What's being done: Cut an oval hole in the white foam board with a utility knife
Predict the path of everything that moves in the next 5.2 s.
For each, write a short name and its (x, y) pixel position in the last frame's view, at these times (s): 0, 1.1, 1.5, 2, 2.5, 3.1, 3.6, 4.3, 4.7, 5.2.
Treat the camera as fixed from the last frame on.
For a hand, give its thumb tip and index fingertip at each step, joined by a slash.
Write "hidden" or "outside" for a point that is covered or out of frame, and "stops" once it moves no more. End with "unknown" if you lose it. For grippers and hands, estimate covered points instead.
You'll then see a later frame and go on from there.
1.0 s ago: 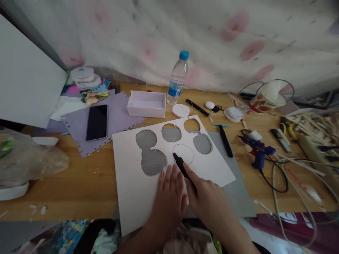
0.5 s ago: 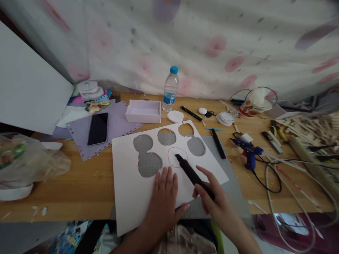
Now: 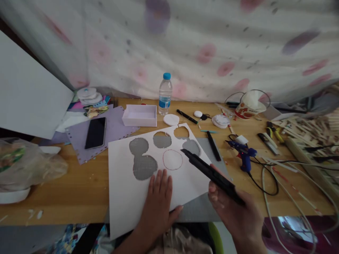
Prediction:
black utility knife: (212, 175) (195, 152) (180, 137) (183, 137) (181, 139) (181, 141) (181, 141) (181, 140) (180, 141) (183, 138)
white foam board with oval holes: (159, 174) (152, 172) (158, 172) (158, 168) stops
left hand: (181, 205)/(172, 177) (172, 222)/(172, 187) (201, 230)/(207, 195) (201, 220)/(210, 198) (202, 218)/(211, 197) (202, 215)/(210, 197) (201, 219)/(210, 197) stops
right hand: (236, 186)/(216, 170) (188, 150)/(184, 146) (172, 136)/(171, 141) (171, 141)/(174, 142) (169, 144)/(172, 145) (169, 146)/(172, 145) (170, 146)/(172, 145) (170, 146)/(172, 145) (168, 148)/(171, 146) (170, 144)/(173, 143)

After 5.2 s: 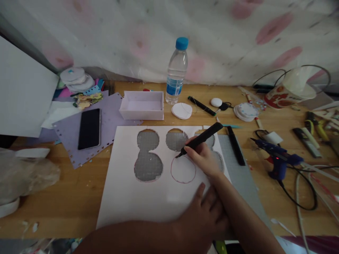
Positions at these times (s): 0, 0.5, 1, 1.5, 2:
right hand: (183, 147)/(186, 144) (180, 149)/(184, 147) (185, 143)/(190, 144) (184, 145)/(189, 149) (181, 150)/(188, 151)

